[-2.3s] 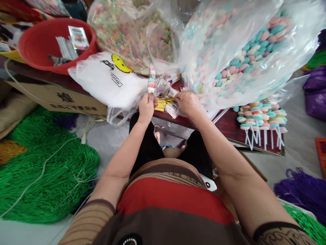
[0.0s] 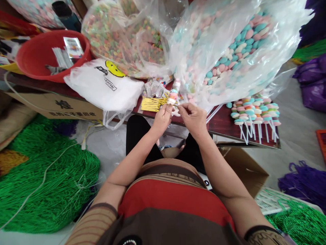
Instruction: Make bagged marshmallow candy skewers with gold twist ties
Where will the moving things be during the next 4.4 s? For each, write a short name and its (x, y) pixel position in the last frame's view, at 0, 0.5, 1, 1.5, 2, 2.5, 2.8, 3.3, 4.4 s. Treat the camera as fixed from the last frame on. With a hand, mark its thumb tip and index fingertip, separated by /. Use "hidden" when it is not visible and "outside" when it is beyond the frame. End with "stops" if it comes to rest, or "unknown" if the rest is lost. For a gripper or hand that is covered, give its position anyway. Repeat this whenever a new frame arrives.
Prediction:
bagged marshmallow skewer: hidden (182, 97) (201, 116) (189, 104) (193, 104) (190, 110) (189, 128) (214, 163) hidden
gold twist tie: (176, 105) (180, 109) (187, 125) (183, 113) (186, 115) (191, 118) (192, 120) hidden hidden
right hand: (179, 107)/(175, 109) (180, 110)/(179, 114) (189, 125)/(185, 121) (184, 114)/(185, 119) (183, 117)/(186, 121) (191, 120)/(192, 122) (193, 123)/(191, 125) (212, 139)/(211, 142) (247, 124)/(242, 124)

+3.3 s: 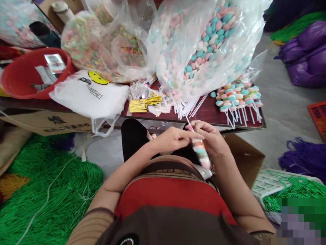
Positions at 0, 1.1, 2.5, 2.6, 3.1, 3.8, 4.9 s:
pink and green marshmallow skewer: hidden (225, 107) (184, 118) (194, 115) (193, 115) (188, 93) (192, 104)
clear printed candy wrapper: hidden hidden hidden hidden hidden (180, 117) (180, 124)
left hand: (188, 142)/(200, 142) (179, 127)/(183, 126) (162, 105)/(164, 99) (162, 101)/(164, 99) (163, 91)/(163, 95) (177, 131)/(179, 126) (179, 124)/(170, 128)
right hand: (194, 130)/(196, 133) (231, 111)/(227, 111) (183, 129)/(180, 132) (188, 127)/(186, 129) (190, 127)/(186, 128) (189, 106)/(189, 116) (182, 120)/(183, 120)

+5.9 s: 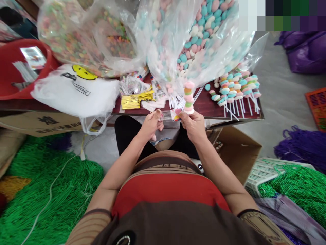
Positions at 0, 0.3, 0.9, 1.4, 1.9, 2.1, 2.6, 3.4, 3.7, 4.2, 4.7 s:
pink and green marshmallow skewer: (189, 98) (197, 105) (191, 119) (193, 118) (189, 120) (185, 121) (179, 122) (172, 111) (171, 110) (166, 111) (168, 102)
clear printed candy wrapper: (171, 116) (161, 112) (166, 117) (167, 115) (170, 119) (169, 120) (166, 118) (164, 104) (163, 102) (159, 101) (162, 87)
left hand: (159, 108)/(159, 119) (149, 102)/(151, 120) (156, 109)/(156, 119) (156, 109)/(156, 120) (164, 112)/(164, 118) (164, 111)/(169, 111) (160, 100)/(170, 108) (172, 108)/(170, 112) (165, 109)/(168, 102) (162, 94)/(168, 100) (174, 111)/(176, 102)
right hand: (179, 111)/(179, 115) (196, 118)/(192, 122) (206, 124)/(202, 121) (206, 123)/(206, 122) (204, 124)/(200, 124) (201, 126)/(197, 126) (195, 126)/(191, 129) (183, 124)/(180, 124) (184, 123)/(179, 122) (179, 120)/(173, 125) (177, 122)/(170, 123)

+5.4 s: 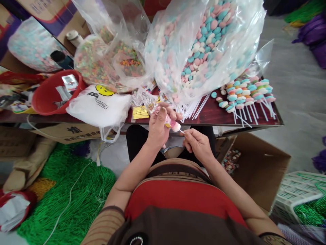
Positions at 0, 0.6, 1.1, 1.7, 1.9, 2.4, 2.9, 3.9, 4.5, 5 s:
pink and green marshmallow skewer: (169, 120) (167, 118) (169, 120) (168, 115) (166, 120) (162, 115) (165, 105) (165, 108) (190, 119) (169, 110)
clear printed candy wrapper: (157, 111) (153, 104) (160, 112) (160, 109) (159, 116) (159, 112) (163, 103) (163, 106) (192, 117) (170, 109)
left hand: (163, 104)/(168, 106) (154, 101)/(158, 103) (160, 105)/(165, 110) (163, 113)/(169, 109) (154, 105)/(161, 105) (166, 110)/(170, 114) (178, 118)/(179, 126) (178, 119)/(181, 123) (184, 129)/(183, 134) (166, 123)/(164, 127)
right hand: (185, 132)/(180, 136) (182, 130)/(181, 134) (184, 129)/(180, 134) (184, 130)/(179, 135) (181, 131)/(179, 136) (176, 132)/(175, 134) (179, 130)/(178, 134) (174, 133)/(177, 139) (181, 121)/(182, 121) (159, 117)/(163, 116)

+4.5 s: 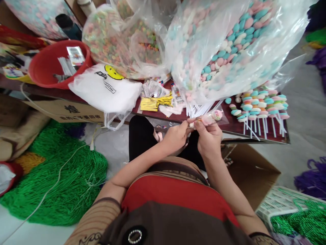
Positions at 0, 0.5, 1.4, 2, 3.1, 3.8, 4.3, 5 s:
pink and green marshmallow skewer: (205, 120) (182, 108) (145, 95) (145, 94) (156, 95) (171, 98) (191, 114) (185, 102)
clear printed candy wrapper: (207, 119) (184, 106) (144, 92) (144, 92) (157, 93) (171, 95) (194, 112) (186, 100)
gold twist tie: hidden hidden hidden (170, 97) (167, 96) (168, 110) (178, 123) (178, 115)
left hand: (194, 130)/(191, 134) (175, 120)/(172, 124) (150, 100)/(151, 108) (150, 100)/(152, 107) (161, 103)/(161, 110) (168, 108)/(166, 116) (179, 123)/(174, 133) (179, 116)/(175, 124)
right hand: (197, 121)/(195, 122) (172, 113)/(175, 112) (172, 95)/(170, 99) (174, 100)/(172, 102) (169, 101)/(171, 103) (169, 109)/(170, 114) (178, 125)/(175, 119) (179, 115)/(181, 119)

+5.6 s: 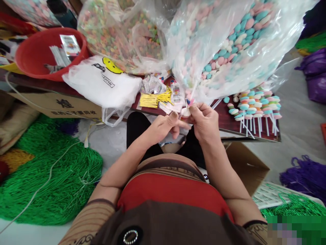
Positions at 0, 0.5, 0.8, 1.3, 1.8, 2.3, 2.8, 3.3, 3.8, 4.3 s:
pink and green marshmallow skewer: (185, 112) (180, 111) (192, 136) (244, 169) hidden hidden hidden hidden hidden hidden
clear printed candy wrapper: (185, 112) (180, 111) (193, 138) (246, 172) hidden hidden hidden hidden hidden hidden
gold twist tie: (189, 106) (184, 118) hidden hidden hidden hidden hidden hidden hidden hidden
pink, white and blue marshmallow skewer: hidden hidden hidden hidden (241, 113) (224, 122) (218, 123) (227, 124) (227, 124) (236, 126)
left hand: (180, 109)/(183, 133) (179, 109)/(178, 132) (189, 129)/(193, 130) (187, 127)/(193, 128) (188, 126)/(190, 125) (201, 118)/(204, 112) (219, 111)/(216, 107) (235, 115)/(232, 104) (233, 114)/(230, 107) (225, 98)/(227, 101)
right hand: (189, 105)/(191, 112) (184, 116)/(186, 119) (188, 117)/(189, 122) (235, 155)/(238, 159) (245, 124)/(241, 122) (238, 134)/(233, 134) (225, 138)/(223, 140) (229, 140)/(221, 133) (229, 138)/(221, 135) (239, 141)/(233, 136)

